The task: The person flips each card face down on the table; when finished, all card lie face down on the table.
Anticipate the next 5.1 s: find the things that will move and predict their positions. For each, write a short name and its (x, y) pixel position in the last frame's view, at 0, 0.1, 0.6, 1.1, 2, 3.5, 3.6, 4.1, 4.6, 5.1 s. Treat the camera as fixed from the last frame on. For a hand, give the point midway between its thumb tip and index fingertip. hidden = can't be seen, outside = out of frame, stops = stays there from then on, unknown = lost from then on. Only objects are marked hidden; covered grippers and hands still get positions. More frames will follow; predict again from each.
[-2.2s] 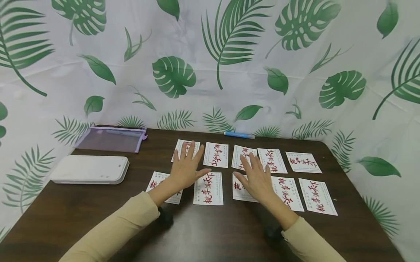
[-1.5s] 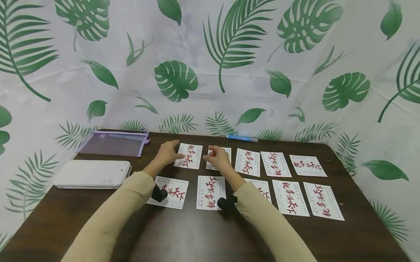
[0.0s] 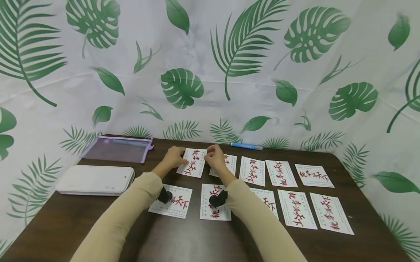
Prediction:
white card with red calligraphy: (192, 162) (193, 163) (193, 161) (194, 146) (189, 150) (183, 162) stops
left hand: (188, 155) (188, 154) (187, 148) (188, 137) (182, 151) (182, 156) (188, 154) (214, 157) stops
right hand: (208, 153) (208, 153) (208, 153) (193, 156) (203, 154) (209, 158) (219, 156) (237, 158) (236, 158) (237, 155)

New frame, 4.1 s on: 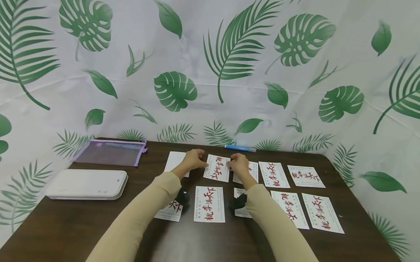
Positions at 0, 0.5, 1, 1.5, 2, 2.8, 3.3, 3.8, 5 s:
white card with red calligraphy: (217, 168) (217, 168) (216, 166) (213, 165) (210, 158) (211, 150) (211, 150) (209, 159) (208, 166)
left hand: (208, 158) (212, 161) (210, 159) (205, 153) (202, 146) (211, 136) (203, 149) (201, 159) (199, 168)
right hand: (231, 160) (230, 160) (230, 156) (226, 155) (217, 153) (217, 151) (224, 152) (222, 158) (221, 166)

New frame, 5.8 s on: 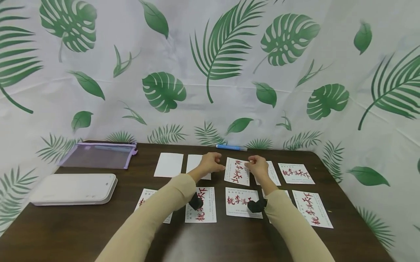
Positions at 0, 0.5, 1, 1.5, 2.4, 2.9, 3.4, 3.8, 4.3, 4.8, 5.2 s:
white card with red calligraphy: (237, 172) (237, 171) (237, 171) (238, 171) (229, 160) (227, 149) (227, 149) (229, 152) (229, 164) stops
left hand: (225, 162) (231, 163) (231, 165) (231, 165) (222, 148) (222, 143) (223, 141) (220, 155) (220, 165) (219, 170) (235, 161)
right hand: (249, 161) (250, 164) (250, 165) (251, 162) (243, 154) (225, 157) (239, 150) (242, 153) (240, 165) (240, 168) (261, 158)

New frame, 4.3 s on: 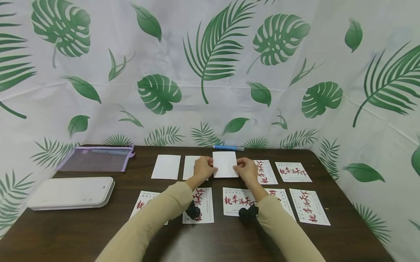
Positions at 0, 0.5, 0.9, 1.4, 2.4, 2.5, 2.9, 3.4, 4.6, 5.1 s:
white card with red calligraphy: (262, 172) (262, 172) (262, 172) (261, 172) (262, 171) (262, 172) (262, 169) (256, 167) (247, 151) (250, 162)
left hand: (217, 166) (216, 170) (232, 161) (248, 165) (253, 174) (253, 174) (253, 170) (245, 155) (239, 154) (242, 163)
right hand: (237, 165) (237, 168) (257, 157) (269, 163) (270, 164) (271, 164) (273, 157) (265, 155) (261, 151) (263, 161)

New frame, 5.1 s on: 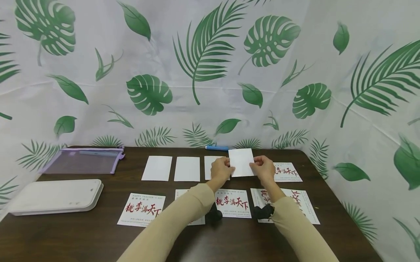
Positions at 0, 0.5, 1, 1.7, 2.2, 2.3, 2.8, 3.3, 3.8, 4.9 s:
white card with red calligraphy: (285, 172) (285, 172) (285, 172) (285, 172) (284, 171) (284, 171) (283, 171) (282, 172) (283, 174) (276, 173)
left hand: (234, 163) (235, 172) (236, 172) (258, 165) (268, 169) (269, 169) (272, 171) (273, 176) (273, 179) (261, 162)
right hand: (255, 162) (254, 167) (254, 168) (287, 163) (295, 167) (295, 167) (294, 167) (292, 168) (296, 167) (286, 163)

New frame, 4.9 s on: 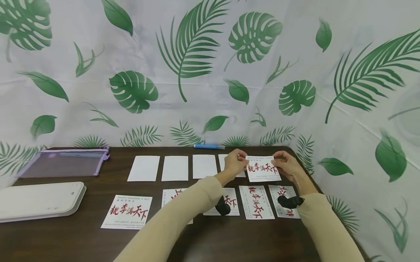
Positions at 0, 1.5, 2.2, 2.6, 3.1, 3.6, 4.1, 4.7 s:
white card with red calligraphy: (263, 168) (248, 142) (258, 158) (260, 162) stops
left hand: (249, 158) (236, 148) (248, 161) (251, 165) stops
right hand: (273, 159) (267, 145) (273, 159) (275, 164) (275, 166) (275, 167) (274, 167) (276, 164)

